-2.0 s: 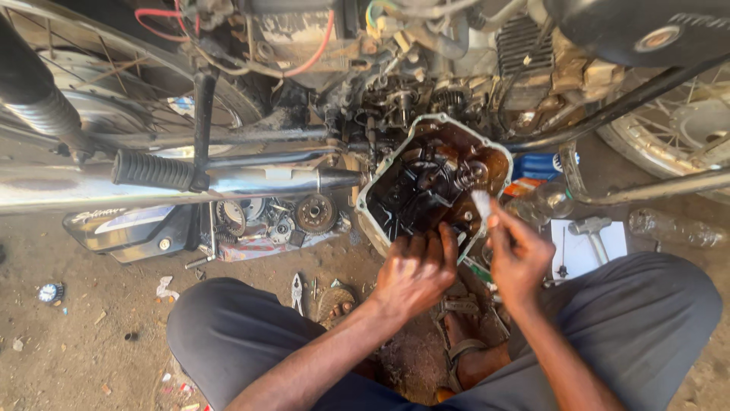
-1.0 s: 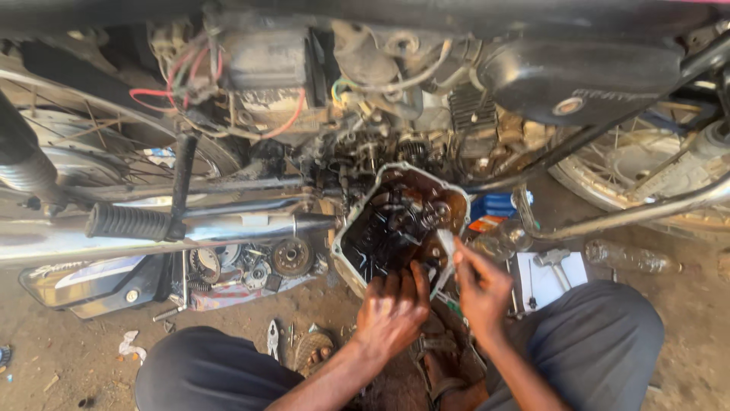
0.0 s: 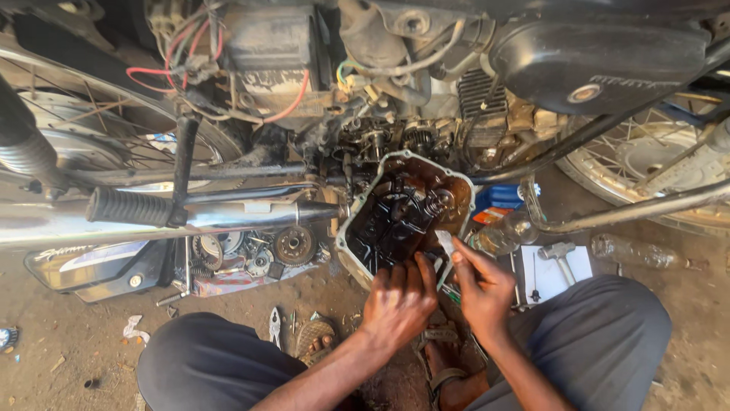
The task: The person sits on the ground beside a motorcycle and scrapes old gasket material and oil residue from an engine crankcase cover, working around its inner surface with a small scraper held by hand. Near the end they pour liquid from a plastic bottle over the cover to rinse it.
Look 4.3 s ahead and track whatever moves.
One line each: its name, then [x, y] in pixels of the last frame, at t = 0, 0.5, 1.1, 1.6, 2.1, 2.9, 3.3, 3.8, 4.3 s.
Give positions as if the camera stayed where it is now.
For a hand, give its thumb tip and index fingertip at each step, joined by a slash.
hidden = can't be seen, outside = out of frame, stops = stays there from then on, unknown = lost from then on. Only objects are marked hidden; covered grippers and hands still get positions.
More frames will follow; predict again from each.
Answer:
small metal scraper blade: [446, 242] [438, 250] [440, 250] [442, 245] [438, 257] [432, 267] [437, 248] [439, 250] [430, 270]
left hand: [414, 284]/[416, 253] [414, 283]/[418, 258] [400, 294]/[410, 277] [436, 294]/[409, 285] [435, 295]/[409, 285] [432, 292]/[405, 286] stops
right hand: [453, 262]/[456, 242] [449, 264]/[450, 244] [453, 266]/[451, 248] [456, 262]/[453, 242] [454, 267]/[451, 248] [451, 269]/[447, 251] [452, 265]/[448, 248] [453, 266]/[449, 247] [448, 276]/[443, 259]

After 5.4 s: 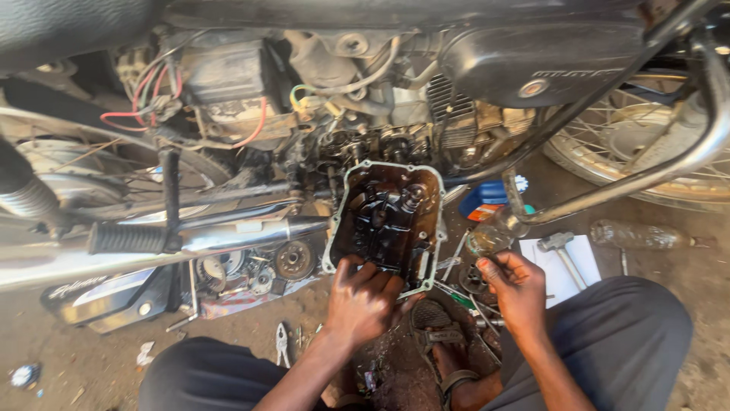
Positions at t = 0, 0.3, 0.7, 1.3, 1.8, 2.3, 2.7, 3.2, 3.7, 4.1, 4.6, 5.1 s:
oily metal crankcase cover: [387, 225] [391, 224] [397, 224] [397, 225] [395, 224] [393, 224] [393, 224] [394, 225] [395, 225] stops
small metal scraper blade: [474, 257] [464, 263] [454, 253] [452, 271] [452, 260] [452, 263] [451, 263] [449, 271] [446, 273] [440, 246] [445, 255] [441, 269]
left hand: [417, 295]/[389, 292] [425, 292]/[395, 292] [432, 291]/[400, 293] [434, 288]/[404, 295] [433, 290]/[403, 299] [433, 290]/[401, 300] [431, 289]/[402, 295] [431, 290]/[403, 293] [434, 286]/[403, 295] [433, 285]/[404, 295] [430, 300]/[403, 308] [437, 285]/[407, 295]
right hand: [481, 263]/[481, 262] [477, 271]/[479, 260] [463, 260]/[462, 244] [462, 268]/[458, 254] [463, 267]/[459, 252] [461, 265]/[458, 252] [462, 268]/[457, 253] [459, 269]/[456, 254] [458, 273]/[453, 262] [449, 250]/[447, 237] [454, 262]/[450, 248] [450, 266]/[444, 253]

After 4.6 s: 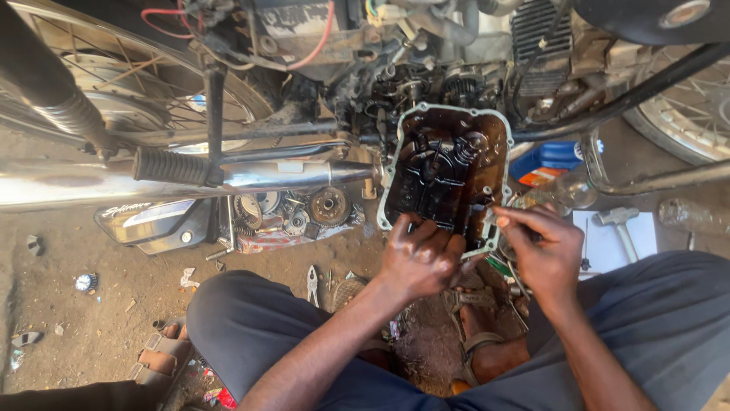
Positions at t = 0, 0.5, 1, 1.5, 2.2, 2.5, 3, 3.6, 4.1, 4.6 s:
small metal scraper blade: [492, 218] [486, 232] [484, 233] [484, 223] [491, 230] [490, 229] [493, 209] [492, 232] [490, 227] [487, 226]
left hand: [467, 263]/[437, 267] [477, 248]/[443, 255] [475, 246]/[441, 256] [477, 246]/[440, 255] [472, 252]/[439, 261] [480, 247]/[446, 253] [479, 254]/[445, 259] [484, 249]/[448, 256] [473, 249]/[439, 258] [474, 252]/[438, 261]

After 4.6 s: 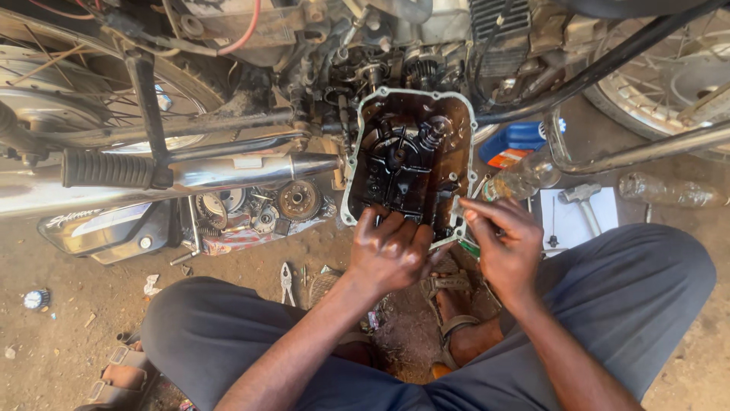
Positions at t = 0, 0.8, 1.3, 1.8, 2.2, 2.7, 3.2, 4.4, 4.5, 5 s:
small metal scraper blade: [457, 211] [461, 217] [460, 223] [465, 222] [464, 223] [469, 220] [467, 223] [460, 226] [456, 229] [464, 223]
left hand: [446, 238]/[412, 250] [455, 236]/[422, 246] [454, 235]/[421, 249] [455, 234]/[421, 249] [451, 236]/[426, 245] [461, 235]/[423, 250] [457, 234]/[426, 249] [451, 233]/[424, 249] [444, 233]/[423, 248] [458, 234]/[424, 249]
right hand: [469, 219]/[463, 205] [477, 225]/[469, 199] [476, 233]/[467, 206] [479, 233]/[476, 208] [475, 236]/[473, 212] [476, 233]/[476, 209] [476, 238]/[476, 214] [475, 240]/[470, 214] [473, 239]/[470, 213] [478, 234]/[474, 208]

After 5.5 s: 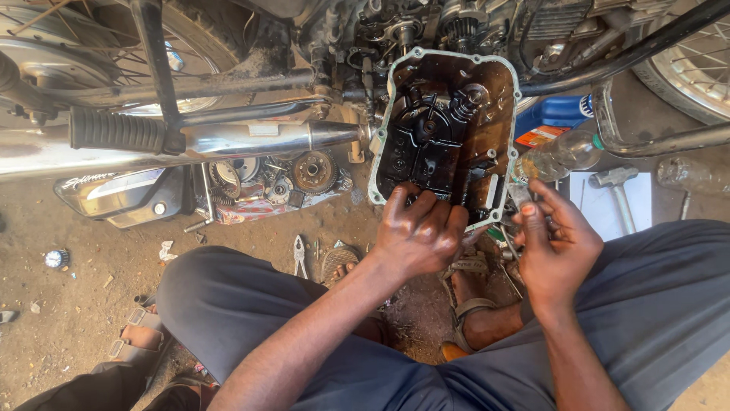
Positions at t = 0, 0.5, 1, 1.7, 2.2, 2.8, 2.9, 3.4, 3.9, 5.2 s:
oily metal crankcase cover: [445, 138] [446, 139] [447, 140] [447, 140] [445, 141] [439, 154] [429, 156] [416, 157] [430, 156] [435, 153]
small metal scraper blade: [520, 195] [506, 210] [510, 211] [507, 208] hidden hidden hidden [536, 177] [516, 156] [522, 181]
left hand: [479, 218]/[442, 229] [480, 219]/[442, 232] [480, 220]/[443, 233] [484, 222]/[442, 233] [480, 238]/[444, 219] [411, 221]/[395, 231] [436, 243]/[405, 242] [459, 242]/[463, 195] [468, 231]/[478, 190] [485, 238]/[489, 210]
right hand: [524, 204]/[535, 183] [519, 211]/[519, 194] [526, 212]/[523, 201] [524, 213]/[521, 198] [486, 215]/[510, 184] [487, 216]/[503, 185] [490, 211]/[501, 184] [541, 183]/[542, 162] [530, 157]/[526, 141] [533, 181]/[532, 166]

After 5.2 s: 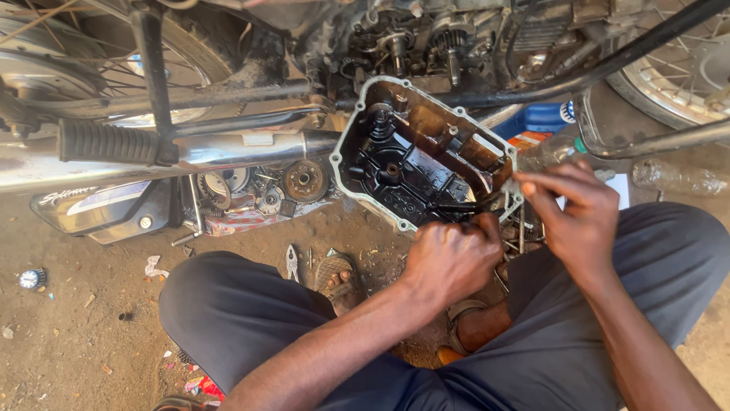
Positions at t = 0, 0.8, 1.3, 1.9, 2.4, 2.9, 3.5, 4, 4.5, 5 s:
small metal scraper blade: [511, 185] [507, 175] [509, 204] [509, 196] [514, 170] [514, 179] [531, 214] [537, 210] [546, 223] [547, 221]
left hand: [477, 241]/[479, 214] [477, 239]/[475, 211] [479, 237]/[471, 221] [477, 239]/[474, 214] [487, 239]/[483, 213] [482, 243]/[479, 238] [480, 239]/[482, 212] [473, 240]/[475, 215] [473, 244]/[472, 216] [473, 248]/[474, 226]
right hand: [521, 184]/[520, 170] [523, 182]/[519, 165] [525, 198]/[520, 184] [526, 191]/[522, 174] [531, 177]/[525, 164] [527, 177]/[523, 160] [540, 216]/[537, 197] [540, 218]/[543, 204] [533, 226]/[541, 215] [553, 215]/[544, 226]

